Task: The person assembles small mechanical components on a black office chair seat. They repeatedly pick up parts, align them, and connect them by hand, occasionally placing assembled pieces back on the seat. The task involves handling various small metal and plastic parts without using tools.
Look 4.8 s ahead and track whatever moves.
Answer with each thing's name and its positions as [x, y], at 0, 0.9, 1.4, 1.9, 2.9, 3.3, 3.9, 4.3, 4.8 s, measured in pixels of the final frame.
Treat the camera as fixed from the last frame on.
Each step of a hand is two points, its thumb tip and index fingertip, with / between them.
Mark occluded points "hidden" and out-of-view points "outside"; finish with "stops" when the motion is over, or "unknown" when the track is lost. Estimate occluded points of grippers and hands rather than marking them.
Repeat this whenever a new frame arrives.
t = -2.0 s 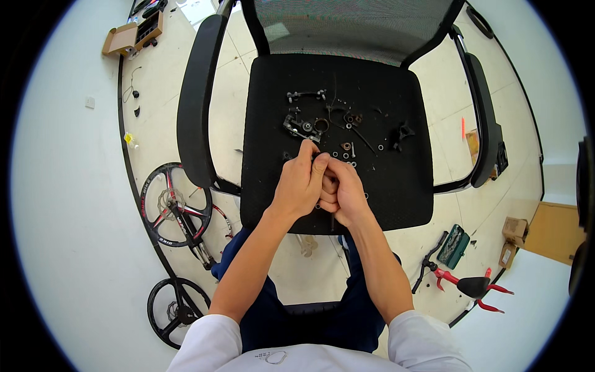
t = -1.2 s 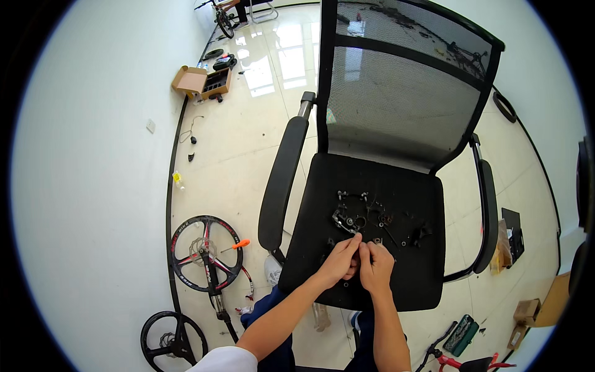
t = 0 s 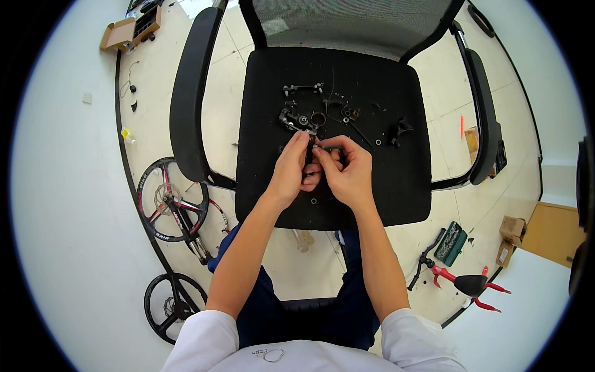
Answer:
black brake mounting bracket: [311, 152] [309, 153] [313, 151] [306, 159] [321, 152] [321, 153] [324, 154] [324, 152] [319, 147]
silver bolt: [315, 147] [315, 149] [318, 147] [317, 146] hidden hidden hidden [331, 147] [327, 141]
silver bolt: hidden hidden hidden [305, 177] [319, 170] [320, 171] [322, 170] [323, 171] [318, 163]
left hand: [304, 132]/[315, 147] [306, 136]/[306, 148] [308, 134]/[308, 146] [308, 132]/[311, 147] [319, 149]/[320, 143] [319, 150]/[320, 143] [322, 150]/[322, 141] [321, 149]/[322, 141] [317, 142]/[317, 134]
right hand: [318, 152]/[320, 149] [317, 152]/[322, 149] [320, 151]/[324, 147] [323, 152]/[326, 145] [326, 149]/[329, 142] [326, 143]/[329, 145] [330, 138]/[329, 145] [333, 136]/[329, 143] [326, 136]/[326, 133]

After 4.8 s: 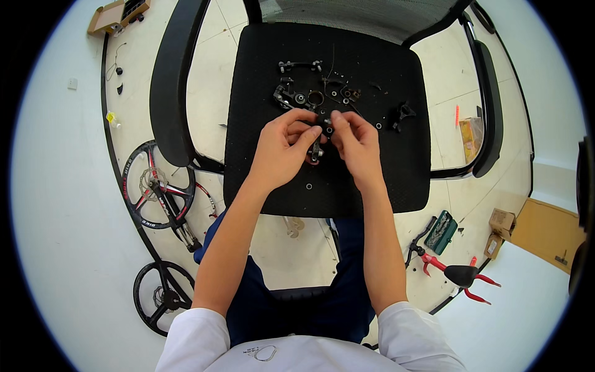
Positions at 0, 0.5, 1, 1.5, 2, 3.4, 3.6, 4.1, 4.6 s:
silver bolt: [318, 153] hidden hidden hidden [315, 162] [314, 159] [314, 158] [312, 163] [317, 139]
left hand: [318, 130]/[318, 121] [318, 135]/[318, 124] [321, 136]/[322, 132] [319, 136]/[319, 126] [318, 135]/[317, 129] [317, 138]/[317, 127] [316, 137]/[317, 127] [316, 140]/[314, 133] [309, 132]/[301, 110]
right hand: [329, 124]/[329, 121] [329, 123]/[326, 128] [330, 133]/[333, 131] [334, 126]/[330, 134] [334, 134]/[336, 132] [335, 127]/[329, 131] [338, 125]/[331, 131] [338, 131]/[339, 124] [339, 131]/[330, 130]

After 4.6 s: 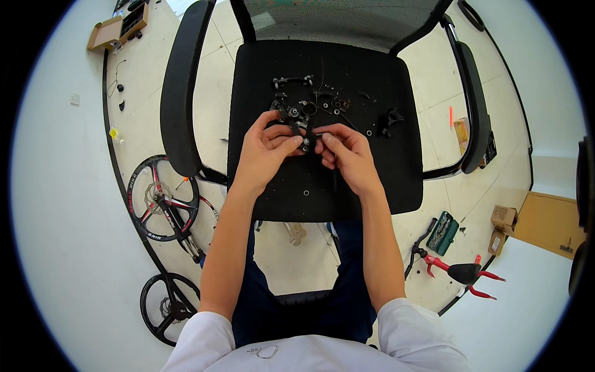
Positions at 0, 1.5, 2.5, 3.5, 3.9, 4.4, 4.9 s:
black brake mounting bracket: [306, 138] [298, 139] [308, 148] [311, 157] hidden hidden hidden
left hand: [298, 136]/[291, 117] [303, 141]/[304, 130] [307, 146]/[310, 136] [323, 155]/[314, 151] [331, 171]/[322, 178] [344, 146]/[328, 155] [350, 145]/[335, 146]
right hand: [326, 134]/[318, 133] [322, 132]/[327, 149] [315, 138]/[315, 153] [316, 156]/[312, 174] [325, 190]/[326, 194] [317, 181]/[322, 181] [312, 175]/[318, 181]

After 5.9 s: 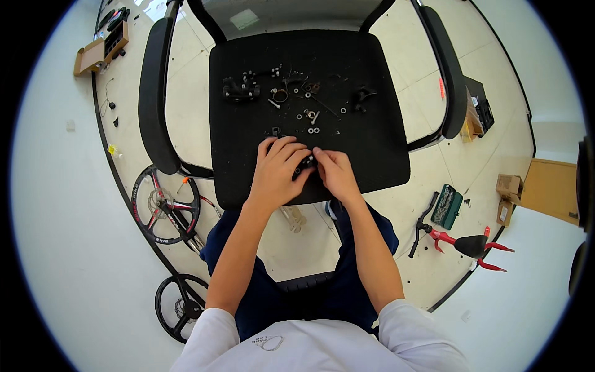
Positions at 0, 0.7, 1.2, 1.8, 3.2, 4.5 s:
black L-shaped hex key: hidden [292, 115] [319, 102] [320, 124] [328, 96] [315, 143]
black brake mounting bracket: [303, 166] [277, 121] [289, 137] [285, 137] [305, 134] [291, 133]
silver bolt: hidden hidden hidden [293, 138] hidden [296, 115]
left hand: [308, 167]/[308, 151] [278, 115]/[287, 121] [291, 119]/[298, 130] [289, 140]/[288, 133] [304, 120]/[310, 123] [290, 115]/[296, 119]
right hand: [315, 149]/[315, 168] [297, 119]/[296, 114] [310, 122]/[309, 113] [296, 119]/[290, 119] [350, 98]/[310, 100] [342, 104]/[302, 102]

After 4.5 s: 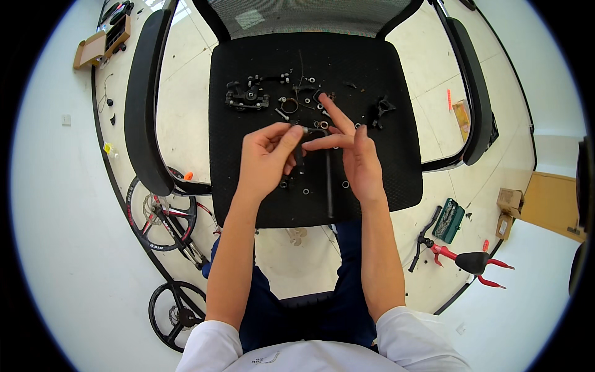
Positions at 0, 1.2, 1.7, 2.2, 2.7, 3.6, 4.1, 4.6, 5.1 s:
black L-shaped hex key: [329, 167] [306, 151] stops
black brake mounting bracket: [299, 151] [300, 130] stops
left hand: [300, 131]/[306, 135] [300, 132]/[306, 121] stops
right hand: [362, 125]/[315, 117] [314, 135]/[313, 131] [316, 133]/[313, 128] [323, 126]/[320, 123] [320, 127]/[319, 126] [322, 130]/[317, 133] [322, 128]/[316, 137] [327, 119]/[317, 127] [322, 133]/[326, 115]

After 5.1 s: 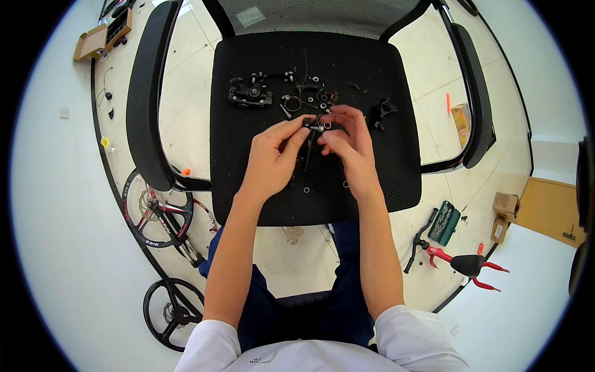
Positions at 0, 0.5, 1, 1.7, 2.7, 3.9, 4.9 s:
black brake mounting bracket: [307, 126] [310, 127] [273, 115] [336, 108] [302, 147] [302, 134] [299, 129]
black brake caliper: hidden hidden [287, 166] [287, 166] [288, 144] [283, 135] [285, 138]
left hand: [304, 131]/[310, 117] [304, 131]/[310, 118] [284, 117]/[280, 117] [292, 141]/[276, 135] [272, 144]/[267, 133] [272, 138]/[264, 130] [276, 139]/[272, 129]
right hand: [325, 132]/[330, 114] [320, 134]/[327, 119] [320, 142]/[325, 126] [343, 120]/[331, 118] [319, 147]/[321, 159] [319, 134]/[320, 151] [302, 158]/[304, 152]

